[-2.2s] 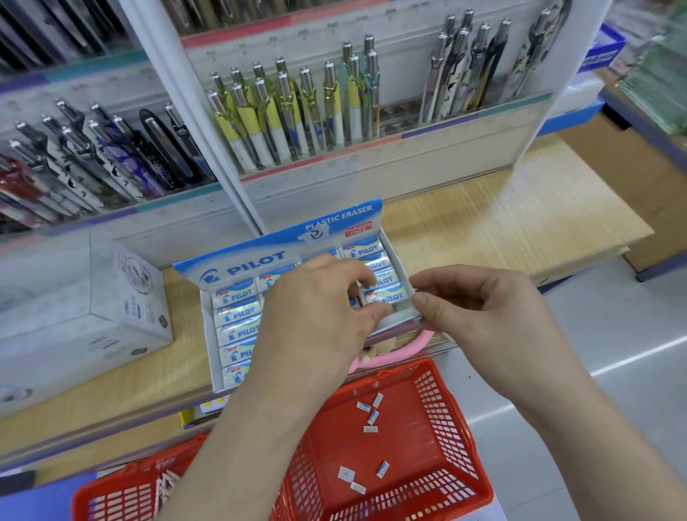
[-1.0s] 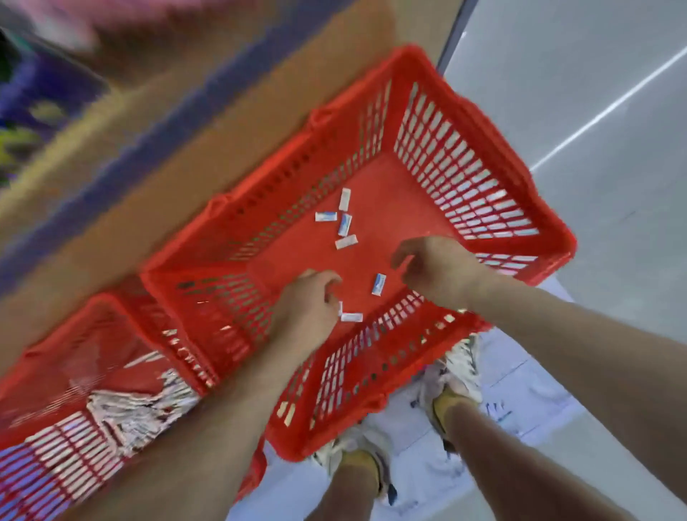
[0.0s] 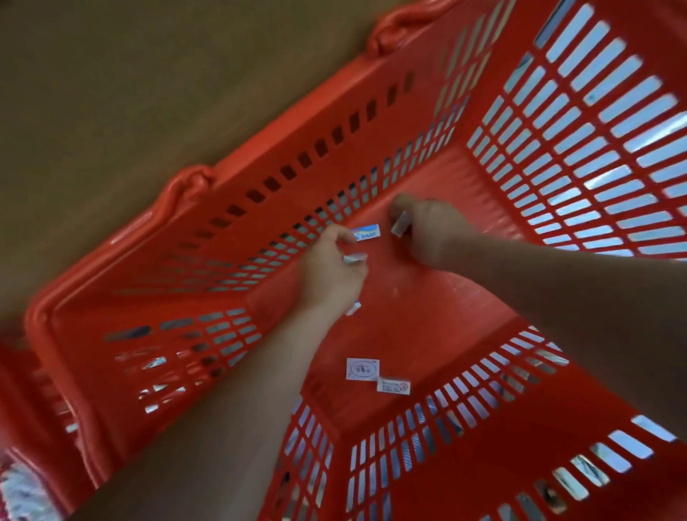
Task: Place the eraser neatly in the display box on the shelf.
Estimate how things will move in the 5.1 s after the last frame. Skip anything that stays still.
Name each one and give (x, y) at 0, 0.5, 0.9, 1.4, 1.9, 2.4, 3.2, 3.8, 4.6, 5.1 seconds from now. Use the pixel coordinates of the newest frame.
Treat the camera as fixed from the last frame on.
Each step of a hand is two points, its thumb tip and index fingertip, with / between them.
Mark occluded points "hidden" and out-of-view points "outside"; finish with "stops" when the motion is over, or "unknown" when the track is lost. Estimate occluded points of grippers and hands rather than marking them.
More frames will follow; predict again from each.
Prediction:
blue and white Pilot eraser: (354, 259) (437, 253) hidden hidden hidden hidden hidden hidden hidden hidden
blue and white Pilot eraser: (353, 308) (414, 351) hidden hidden hidden hidden hidden hidden hidden hidden
blue and white Pilot eraser: (400, 223) (475, 276) hidden hidden hidden hidden hidden hidden hidden hidden
left hand: (361, 261)/(360, 245) (415, 232)/(443, 264) unknown
right hand: (407, 230)/(391, 217) (439, 234)/(420, 249) unknown

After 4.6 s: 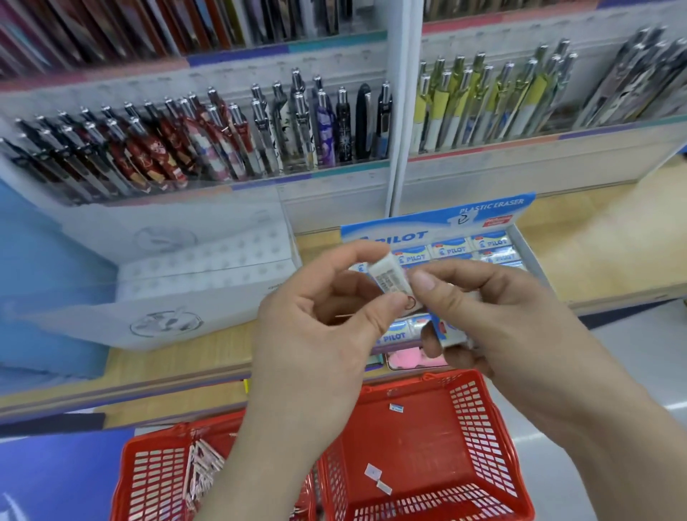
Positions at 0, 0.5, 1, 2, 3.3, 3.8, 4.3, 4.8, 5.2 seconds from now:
blue and white Pilot eraser: (394, 283) (379, 266) (368, 271) stops
blue and white Pilot eraser: (445, 328) hidden hidden (400, 280) (373, 290) (372, 282) stops
blue and white Pilot eraser: hidden hidden (416, 275) (477, 288) (435, 283) (445, 289) (423, 304) (385, 309) (382, 295)
left hand: (411, 299)/(404, 250) (366, 286)/(366, 252) (368, 314)/(365, 271) (426, 309)/(388, 284) (372, 293)/(362, 265) (432, 309)/(420, 274) (410, 305)/(429, 337) (381, 319)/(365, 286) (376, 308)/(367, 268)
right hand: (416, 282)/(395, 294) (388, 268)/(401, 265) (387, 276)/(392, 276) (403, 313)/(409, 266) (399, 288)/(392, 268) (444, 269)/(431, 255) (426, 315)/(418, 280) (397, 298)/(404, 293) (392, 287)/(390, 269)

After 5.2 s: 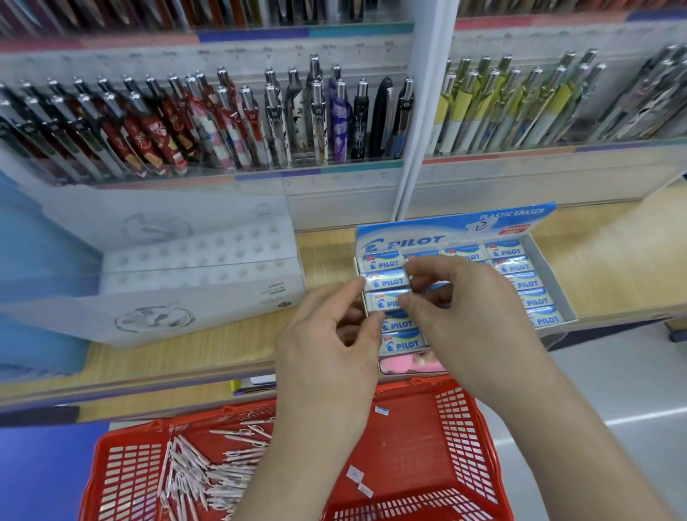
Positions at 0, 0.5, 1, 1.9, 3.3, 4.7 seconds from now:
blue and white Pilot eraser: (386, 301) (406, 294) stops
blue and white Pilot eraser: (365, 490) (365, 490) (365, 490) (369, 496) (479, 445) (403, 310)
blue and white Pilot eraser: (381, 410) (381, 410) (381, 410) (379, 407) (510, 445) (449, 295)
left hand: (380, 314)/(373, 272) (379, 295)/(394, 261) (384, 453)/(404, 452) (368, 483)/(370, 483) (521, 471)/(514, 484) (395, 302)/(387, 278)
right hand: (398, 293)/(396, 274) (441, 280)/(425, 267) (488, 480)/(486, 477) (380, 422)/(376, 408) (502, 462)/(488, 421) (412, 314)/(427, 295)

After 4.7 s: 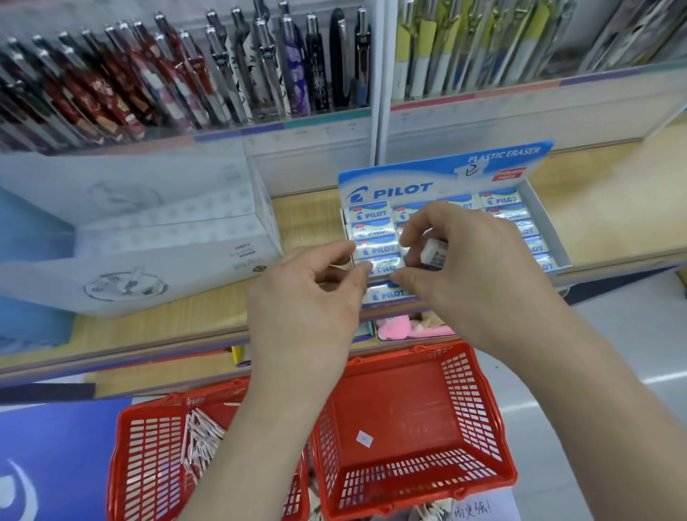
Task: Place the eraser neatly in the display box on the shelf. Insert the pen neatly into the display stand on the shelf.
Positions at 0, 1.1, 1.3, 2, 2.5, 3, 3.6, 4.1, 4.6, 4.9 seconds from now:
blue and white Pilot eraser: (434, 254) (424, 268) (417, 272) (411, 267) (411, 292) (397, 291) (411, 277) (405, 283) hidden hidden
left hand: (369, 258)/(360, 234) (410, 262)/(418, 291) (406, 278)/(405, 261) (425, 292)/(411, 225) (411, 311)/(398, 287) (382, 284)/(366, 254) (396, 266)/(393, 233) (285, 361)/(312, 349) outside/(159, 516) outside/(167, 520)
right hand: (388, 271)/(401, 250) (447, 285)/(433, 245) (441, 281)/(435, 256) (412, 270)/(401, 239) (416, 311)/(420, 289) (417, 291)/(398, 280) (424, 276)/(412, 224) (362, 365)/(359, 367) (254, 481)/(244, 478) (250, 474)/(247, 467)

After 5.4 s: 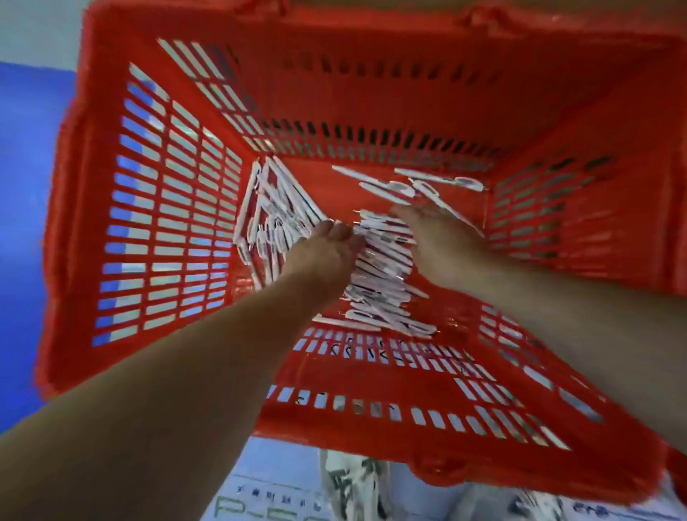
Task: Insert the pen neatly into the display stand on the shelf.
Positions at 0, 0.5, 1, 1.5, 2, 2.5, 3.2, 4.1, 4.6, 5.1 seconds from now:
bunch of white pens: hidden (416, 233) (511, 112) hidden hidden hidden hidden hidden hidden hidden
left hand: (342, 261)/(364, 237) (334, 271)/(327, 266) (386, 257)/(405, 313) unknown
right hand: (423, 244)/(394, 205) (422, 261)/(438, 263) (355, 128)/(401, 192) unknown

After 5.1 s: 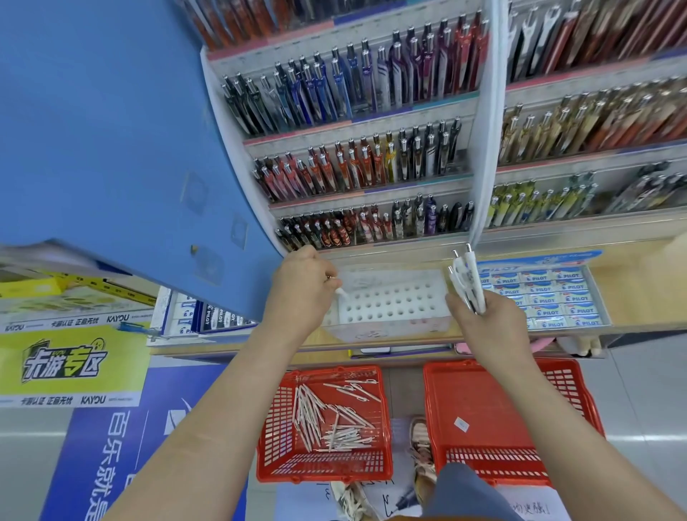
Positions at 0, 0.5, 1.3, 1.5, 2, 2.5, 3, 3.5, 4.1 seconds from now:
white retractable pen: hidden (406, 293) (332, 282) (339, 287) (348, 288) hidden hidden hidden (338, 289)
white retractable pen: hidden hidden hidden hidden (427, 285) (397, 289) (375, 290) (356, 288) (336, 299)
bunch of white pens: (468, 283) (431, 286) (456, 268) (450, 280) (448, 289) (428, 286) (422, 278) (415, 281) (416, 291)
left hand: (338, 272)/(335, 268) (392, 268)/(393, 261) (317, 262)/(322, 262) (333, 261)/(332, 261) (349, 266)/(343, 262) (372, 269)/(377, 260) (352, 275)/(356, 269) (320, 270)/(321, 266) (331, 280)/(327, 281)
right hand: (453, 294)/(475, 322) (405, 304)/(396, 312) (452, 289)/(439, 288) (445, 295)/(439, 303) (435, 302)/(428, 295) (413, 309)/(407, 307) (395, 307)/(399, 306) (398, 294)/(393, 290) (420, 300)/(413, 297)

